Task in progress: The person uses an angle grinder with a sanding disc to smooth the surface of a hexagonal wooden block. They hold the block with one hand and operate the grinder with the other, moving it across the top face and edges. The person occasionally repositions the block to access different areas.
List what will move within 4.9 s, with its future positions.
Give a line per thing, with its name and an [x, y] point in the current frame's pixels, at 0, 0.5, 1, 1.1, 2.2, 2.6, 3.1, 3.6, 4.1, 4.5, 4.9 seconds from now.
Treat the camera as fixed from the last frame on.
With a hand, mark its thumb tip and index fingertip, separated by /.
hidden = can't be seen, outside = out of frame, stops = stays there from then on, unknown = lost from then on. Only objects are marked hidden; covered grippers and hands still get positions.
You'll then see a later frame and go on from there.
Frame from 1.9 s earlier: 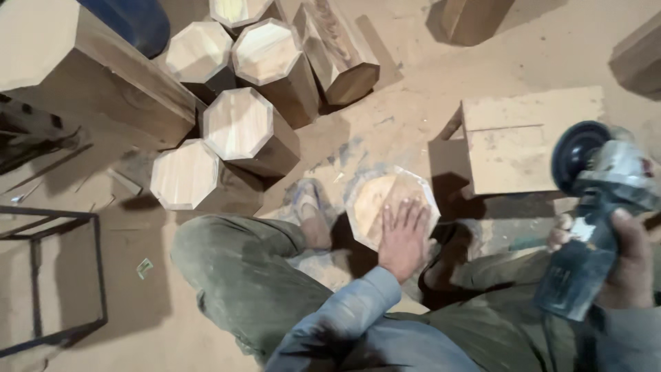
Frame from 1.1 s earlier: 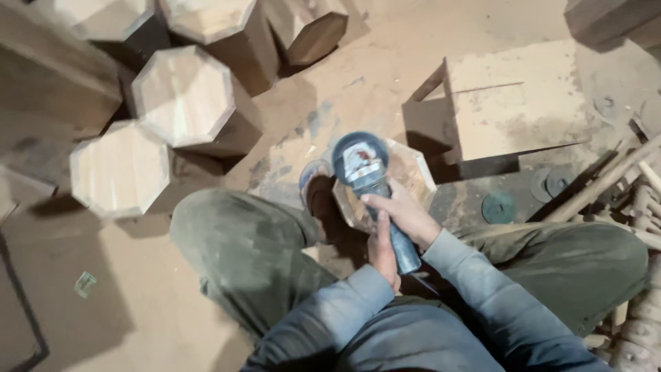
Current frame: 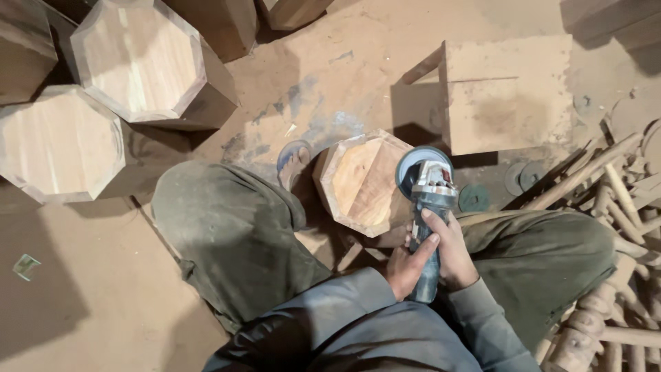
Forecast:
blue angle grinder with sanding disc: [430, 214] [391, 183] [403, 186] [406, 188] [440, 213] [384, 182] [410, 192] [422, 207] [431, 224] [485, 250] [514, 254]
octagonal wooden block: [366, 184] [366, 184] [366, 184] [366, 184] [366, 184] [366, 184] [366, 184] [366, 184] [366, 184] [366, 184] [377, 171]
left hand: [433, 239]/[432, 239] [396, 208]/[398, 212] [410, 210]/[413, 213] [412, 212]/[415, 214] [434, 231]/[434, 224] [385, 205]/[399, 206] [407, 214]/[417, 224] [418, 233]/[428, 241] [424, 247]/[434, 259] [433, 276]/[409, 253] [433, 195]/[443, 167]
right hand: [426, 212]/[421, 209] [382, 185]/[382, 167] [394, 185]/[392, 179] [398, 186]/[395, 181] [435, 208]/[428, 204] [376, 179]/[375, 167] [403, 187]/[400, 185] [419, 205]/[414, 204] [431, 221]/[423, 217] [495, 245]/[471, 241] [528, 253]/[498, 243]

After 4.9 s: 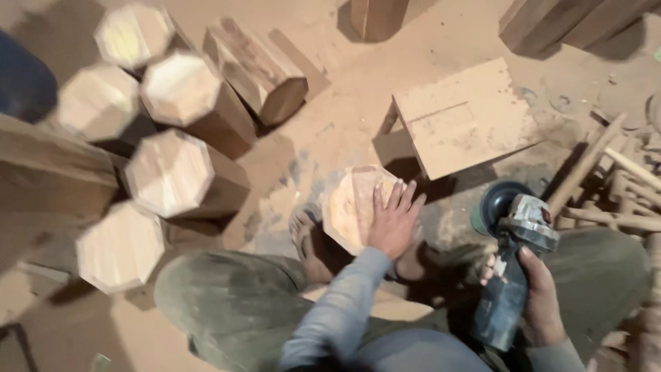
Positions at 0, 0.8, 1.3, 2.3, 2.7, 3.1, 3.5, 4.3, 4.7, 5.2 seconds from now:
blue angle grinder with sanding disc: [513, 255] [437, 228] [377, 225] [394, 214] [414, 212] [365, 212] [377, 207] [400, 204] [421, 208] [375, 212]
left hand: [420, 218]/[420, 192] [324, 199]/[309, 194] [370, 234]/[387, 232] [400, 231]/[407, 233] [416, 228]/[425, 229] [375, 230]/[389, 228] [386, 226]/[396, 223] [408, 222]/[416, 222] [425, 224]/[433, 230] [388, 232]/[396, 231]
right hand: [524, 250]/[496, 248] [436, 225]/[425, 236] [367, 220]/[365, 213] [385, 212]/[385, 209] [406, 208]/[404, 211] [353, 214]/[353, 207] [367, 209]/[367, 206] [392, 203]/[391, 203] [419, 203]/[410, 203] [365, 213]/[364, 211]

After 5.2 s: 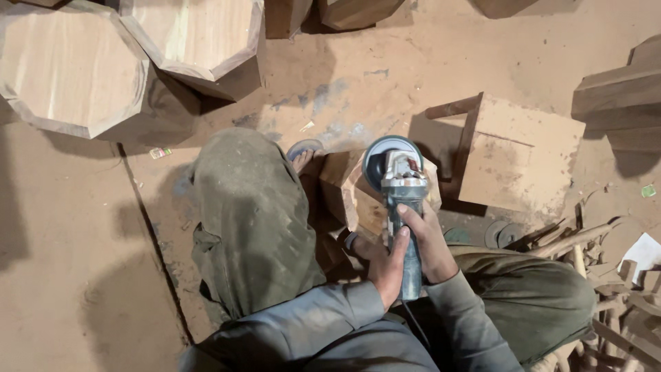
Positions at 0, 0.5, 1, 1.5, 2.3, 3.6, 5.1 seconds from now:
blue angle grinder with sanding disc: [404, 207] [413, 216] [433, 220] [438, 225] [417, 202] [448, 243] [422, 217]
left hand: [406, 234]/[403, 229] [414, 240]/[413, 239] [434, 244]/[434, 245] [434, 242]/[431, 242] [413, 225]/[416, 225] [442, 257]/[441, 258] [414, 238]/[419, 243]
right hand: [403, 207]/[396, 201] [410, 216]/[404, 211] [434, 220]/[425, 216] [441, 221]/[428, 217] [414, 201]/[408, 194] [451, 239]/[437, 237] [421, 215]/[414, 212]

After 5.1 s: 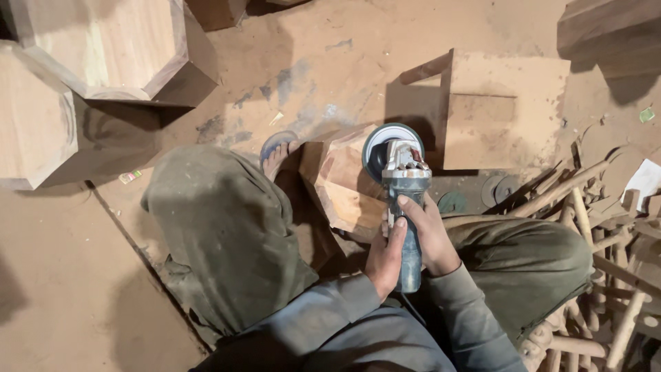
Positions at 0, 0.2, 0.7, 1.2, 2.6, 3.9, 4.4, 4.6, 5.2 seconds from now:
blue angle grinder with sanding disc: [405, 197] [411, 201] [422, 214] [431, 234] [413, 185] [426, 222] [500, 265] [512, 275] [487, 269]
octagonal wooden block: [351, 182] [351, 182] [351, 182] [351, 182] [351, 182] [351, 182] [361, 176] [375, 164] [357, 175]
left hand: [401, 221]/[408, 223] [405, 225]/[410, 225] [416, 237]/[418, 228] [422, 246]/[423, 242] [405, 208]/[408, 213] [415, 238]/[420, 245] [400, 229]/[418, 202] [438, 192]/[445, 156] [349, 133]/[343, 120]
right hand: [403, 198]/[396, 194] [408, 202]/[401, 200] [422, 214]/[412, 209] [433, 228]/[422, 222] [407, 185]/[402, 179] [426, 219]/[420, 214] [516, 266]/[481, 256] [531, 285]/[494, 263] [498, 270]/[462, 262]

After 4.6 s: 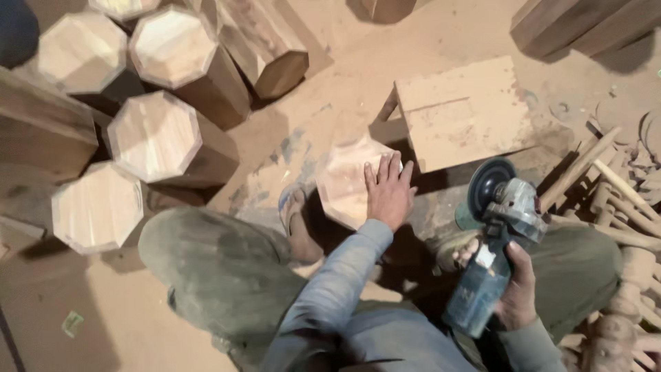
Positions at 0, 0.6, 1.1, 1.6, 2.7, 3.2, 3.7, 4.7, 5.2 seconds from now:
blue angle grinder with sanding disc: [496, 241] [469, 241] [365, 202] [352, 193] [379, 193] [357, 192] [376, 191] [371, 190] [369, 186]
octagonal wooden block: [359, 184] [347, 197] [339, 199] stops
left hand: [416, 190]/[409, 159] [318, 161]/[314, 154] [363, 220]/[380, 221] [358, 215]/[376, 219] [380, 212]/[391, 218] [365, 214]/[375, 210] [380, 212]/[393, 215] [378, 213]/[391, 221] [373, 209]/[390, 215]
right hand: [514, 243]/[478, 235] [477, 238]/[446, 242] [352, 201]/[352, 197] [335, 194]/[337, 193] [371, 190]/[368, 192] [344, 193]/[346, 191] [365, 190]/[366, 194] [360, 191]/[360, 193] [356, 186]/[357, 187]

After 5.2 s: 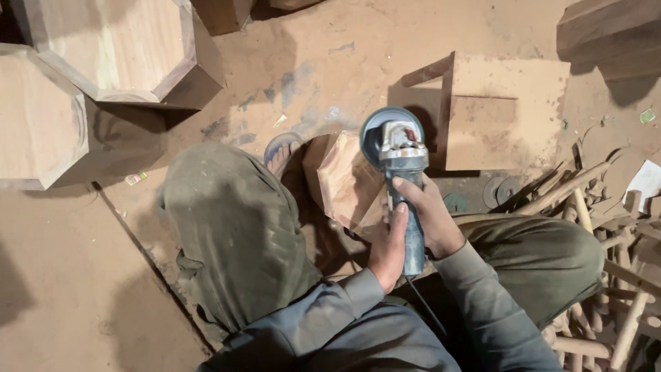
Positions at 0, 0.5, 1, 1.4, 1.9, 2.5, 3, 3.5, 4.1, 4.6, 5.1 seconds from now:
blue angle grinder with sanding disc: [403, 181] [424, 191] [440, 215] [415, 191] [407, 193] [417, 203] [428, 216] [433, 212] [408, 182] [414, 190] [423, 199]
left hand: [401, 208]/[409, 213] [420, 216]/[425, 227] [433, 235]/[436, 239] [411, 217]/[414, 223] [406, 220]/[414, 225] [414, 231]/[423, 237] [423, 239]/[431, 252] [425, 231]/[424, 235] [404, 206]/[410, 207] [409, 215]/[416, 220] [418, 224]/[425, 231]
right hand: [397, 182]/[391, 180] [419, 190]/[412, 189] [437, 209]/[425, 208] [411, 191]/[403, 191] [403, 191]/[397, 191] [414, 202]/[406, 201] [425, 214]/[414, 218] [432, 206]/[419, 203] [403, 179]/[396, 179] [410, 189]/[402, 190] [420, 197]/[413, 197]

